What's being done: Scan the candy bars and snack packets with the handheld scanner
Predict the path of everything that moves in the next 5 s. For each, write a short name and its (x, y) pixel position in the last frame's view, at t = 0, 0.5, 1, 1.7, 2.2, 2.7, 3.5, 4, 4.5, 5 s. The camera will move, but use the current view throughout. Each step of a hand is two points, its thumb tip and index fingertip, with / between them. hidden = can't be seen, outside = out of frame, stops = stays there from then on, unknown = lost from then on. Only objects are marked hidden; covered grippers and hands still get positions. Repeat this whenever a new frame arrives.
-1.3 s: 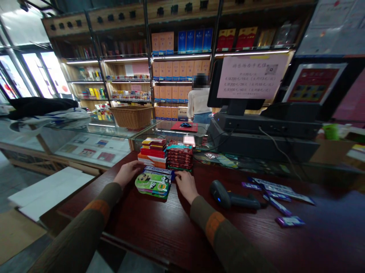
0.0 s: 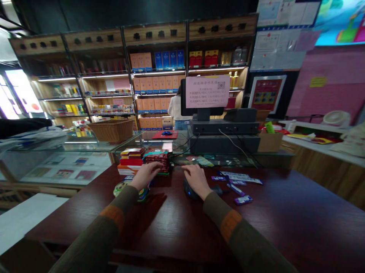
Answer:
long blue and white candy bar: (234, 175) (234, 175) (234, 175) (234, 175) (238, 172) (239, 170) (230, 164) (213, 166) (197, 164) (197, 165)
left hand: (160, 169)/(164, 167) (186, 167)/(189, 165) (201, 169)/(205, 167) (222, 172)/(225, 171) (230, 172)/(228, 172) (228, 169)/(231, 170) (215, 163)/(220, 161) (198, 167)/(203, 159) (185, 166)/(187, 162) (184, 170)/(186, 160)
right hand: (186, 171)/(181, 168) (215, 171)/(209, 168) (234, 172)/(228, 170) (246, 175)/(240, 174) (248, 174)/(243, 174) (249, 173)/(245, 172) (238, 169)/(235, 165) (222, 171)/(219, 166) (210, 166)/(207, 165) (207, 165)/(205, 164)

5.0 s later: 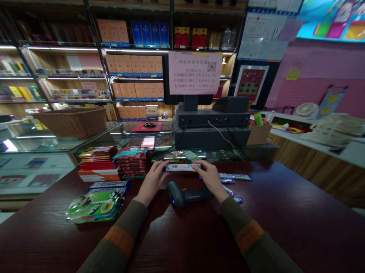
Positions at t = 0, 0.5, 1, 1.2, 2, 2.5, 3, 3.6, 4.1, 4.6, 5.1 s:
long blue and white candy bar: (182, 168) (181, 168) (174, 169) (170, 171) (170, 170) (168, 171) (168, 170) (173, 171) stops
left hand: (167, 172)/(169, 161) (164, 172)/(167, 164) (157, 173)/(159, 165) (155, 175)/(156, 166) (155, 175)/(156, 166) (154, 175)/(155, 168) (153, 174)/(154, 167) (156, 175)/(157, 167) (157, 175)/(157, 166) (154, 174)/(155, 173) (151, 178)/(152, 178)
right hand: (194, 165)/(192, 163) (195, 167)/(194, 163) (191, 183)/(192, 168) (188, 203)/(187, 183) (187, 201)/(183, 186) (186, 203)/(183, 189) (188, 208)/(185, 193) (192, 171)/(191, 167) (191, 170)/(190, 171) (192, 170)/(191, 167) (190, 174)/(189, 168)

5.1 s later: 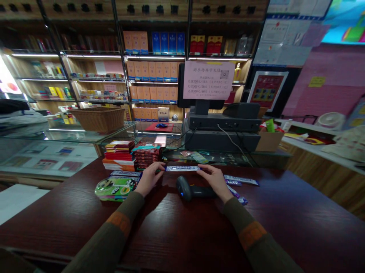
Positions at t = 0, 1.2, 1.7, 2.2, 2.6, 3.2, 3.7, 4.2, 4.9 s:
long blue and white candy bar: (182, 168) (147, 167) (130, 170) (126, 173) stops
left hand: (163, 170)/(164, 171) (128, 170)/(130, 162) (110, 172)/(115, 164) (108, 175)/(112, 168) (111, 175)/(115, 168) (112, 174)/(114, 168) (108, 171)/(109, 168) (123, 169)/(124, 168) (161, 165)/(161, 164)
right hand: (198, 171)/(197, 166) (163, 170)/(164, 164) (147, 174)/(146, 168) (142, 176)/(142, 176) (144, 176)/(142, 176) (144, 176)/(142, 176) (144, 175)/(142, 174) (150, 172)/(149, 171) (185, 168)/(182, 167)

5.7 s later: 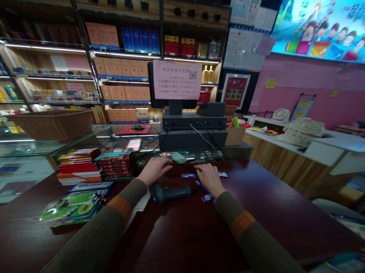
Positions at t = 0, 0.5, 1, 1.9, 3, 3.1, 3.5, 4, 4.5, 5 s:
long blue and white candy bar: (221, 174) (221, 174) (209, 173) (210, 169) (166, 166) (163, 166) (157, 168) (155, 171) stops
left hand: (171, 166)/(172, 163) (190, 172)/(190, 168) (201, 173)/(200, 170) (199, 167)/(199, 168) (155, 165)/(158, 164) (151, 166)/(154, 165) (143, 170)/(147, 168) (141, 172)/(144, 169) (143, 178)/(145, 170) (144, 179)/(147, 171)
right hand: (198, 169)/(194, 168) (213, 172)/(208, 169) (220, 174)/(215, 171) (220, 171)/(217, 169) (180, 164)/(177, 161) (177, 164)/(175, 161) (171, 165)/(171, 162) (170, 167)/(170, 163) stops

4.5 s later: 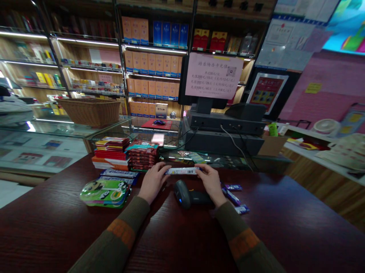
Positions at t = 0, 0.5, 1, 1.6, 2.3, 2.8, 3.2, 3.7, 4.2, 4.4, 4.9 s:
black handheld barcode scanner: (191, 196) (191, 196) (191, 196) (192, 197) (197, 188) (196, 190) (196, 190) (194, 191) (193, 195) (192, 198) (192, 198)
long blue and white candy bar: (182, 171) (183, 172) (177, 170) (173, 168) (171, 166) (171, 166) (171, 166) (170, 165) (171, 165) (171, 165) (178, 170)
left hand: (169, 175)/(171, 167) (170, 176)/(173, 168) (163, 175)/(165, 167) (158, 173)/(161, 166) (157, 171)/(160, 164) (156, 171)/(159, 164) (156, 171)/(159, 164) (156, 171)/(159, 164) (156, 171)/(159, 163) (158, 171)/(159, 164) (162, 173)/(165, 165)
right hand: (196, 169)/(194, 166) (196, 169)/(195, 165) (200, 176)/(196, 170) (195, 210)/(190, 189) (199, 199)/(196, 183) (198, 200)/(195, 185) (198, 200)/(196, 186) (197, 202)/(193, 183) (195, 207)/(192, 189) (196, 194)/(193, 184) (195, 170)/(194, 166)

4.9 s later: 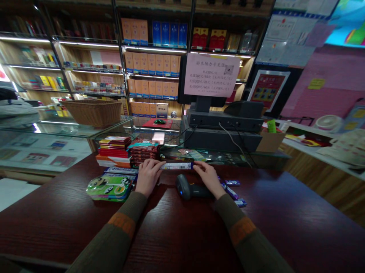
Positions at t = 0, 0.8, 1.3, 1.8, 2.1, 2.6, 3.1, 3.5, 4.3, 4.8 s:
long blue and white candy bar: (177, 166) (175, 163) (165, 161) (144, 161) (133, 164) (118, 170) (116, 173) (115, 173) (115, 173) (119, 174)
left hand: (162, 170)/(165, 162) (161, 167)/(162, 159) (150, 164)/(155, 156) (126, 165)/(128, 161) (113, 167)/(114, 164) (97, 167)/(102, 160) (94, 164)/(104, 163) (96, 166)/(104, 164) unknown
right hand: (194, 166)/(193, 162) (192, 161)/(191, 162) (184, 158)/(182, 160) (163, 160)/(163, 159) (151, 165)/(151, 163) (137, 166)/(134, 171) (133, 172)/(135, 168) (127, 180)/(134, 170) (125, 185)/(135, 172) (135, 183)/(144, 170)

